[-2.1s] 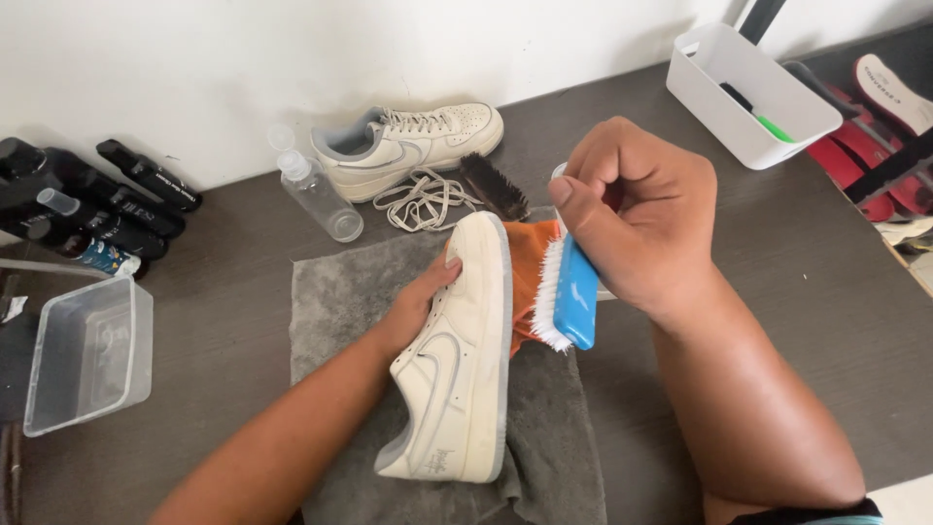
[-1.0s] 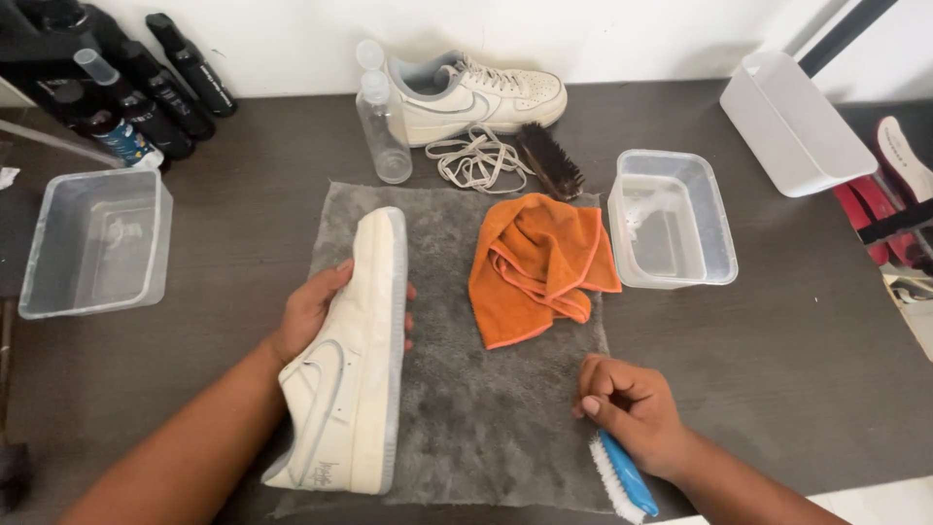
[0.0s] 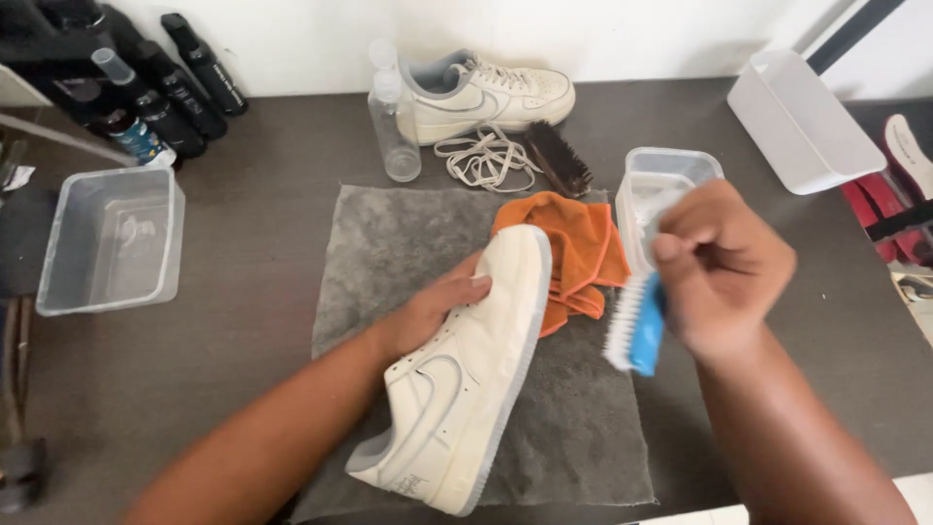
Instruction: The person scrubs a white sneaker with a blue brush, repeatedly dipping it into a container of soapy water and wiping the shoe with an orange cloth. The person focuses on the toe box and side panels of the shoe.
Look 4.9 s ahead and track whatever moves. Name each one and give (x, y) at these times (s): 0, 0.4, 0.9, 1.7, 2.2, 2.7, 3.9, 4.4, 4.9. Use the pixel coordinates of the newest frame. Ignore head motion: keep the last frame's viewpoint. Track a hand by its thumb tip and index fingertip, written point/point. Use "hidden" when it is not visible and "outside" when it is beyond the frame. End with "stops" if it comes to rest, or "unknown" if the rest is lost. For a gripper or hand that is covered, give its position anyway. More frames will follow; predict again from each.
blue scrub brush: (639, 315) (563, 252) (563, 294) (539, 318) (515, 355) (523, 318) (555, 242) (546, 331) (545, 301)
right hand: (658, 235)/(677, 268) (535, 194)/(575, 213) (527, 227)/(565, 244) (528, 249)/(556, 274) (493, 293)/(519, 314) (516, 240)/(546, 271) (548, 195)/(572, 212) (515, 257)/(553, 267) (541, 231)/(558, 249)

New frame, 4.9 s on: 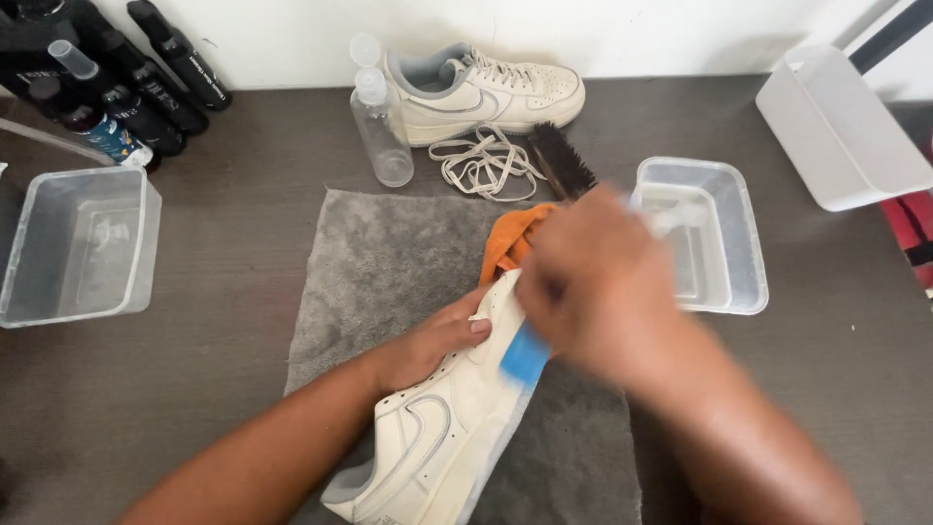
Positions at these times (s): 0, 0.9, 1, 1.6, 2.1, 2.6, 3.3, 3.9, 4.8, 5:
blue scrub brush: (529, 347) (552, 277) (548, 342) (543, 350) (559, 285) (526, 400) (513, 413) (553, 374) (582, 334) (571, 305)
right hand: (528, 264)/(546, 288) (535, 223)/(564, 236) (515, 254)/(555, 267) (518, 256)/(558, 273) (539, 225)/(574, 242) (504, 297)/(543, 328) (490, 324)/(525, 350) (510, 282)/(557, 296) (531, 250)/(564, 265) (544, 237)/(572, 250)

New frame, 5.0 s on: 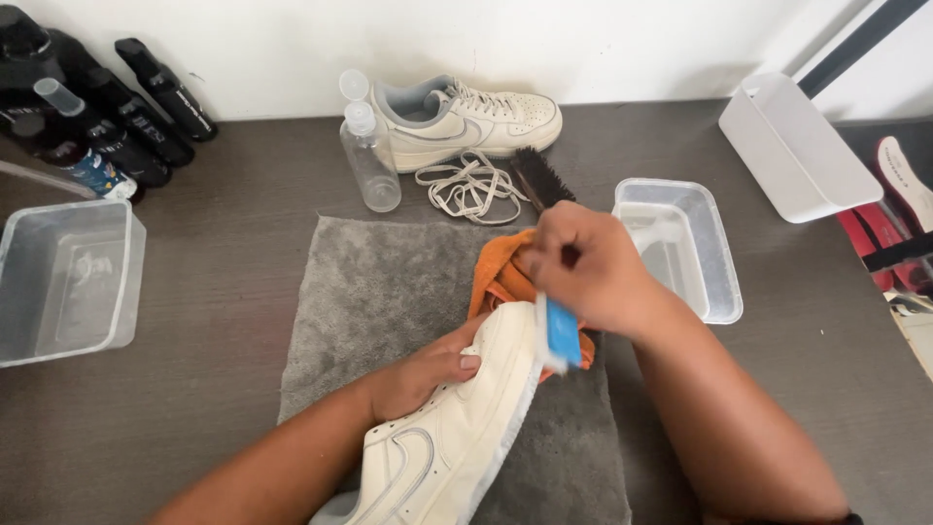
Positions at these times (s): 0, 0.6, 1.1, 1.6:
blue scrub brush: (557, 327) (555, 322) (553, 309) (563, 405)
right hand: (529, 262)/(555, 273) (534, 258)/(564, 271) (532, 256)/(554, 273) (506, 305)/(540, 321)

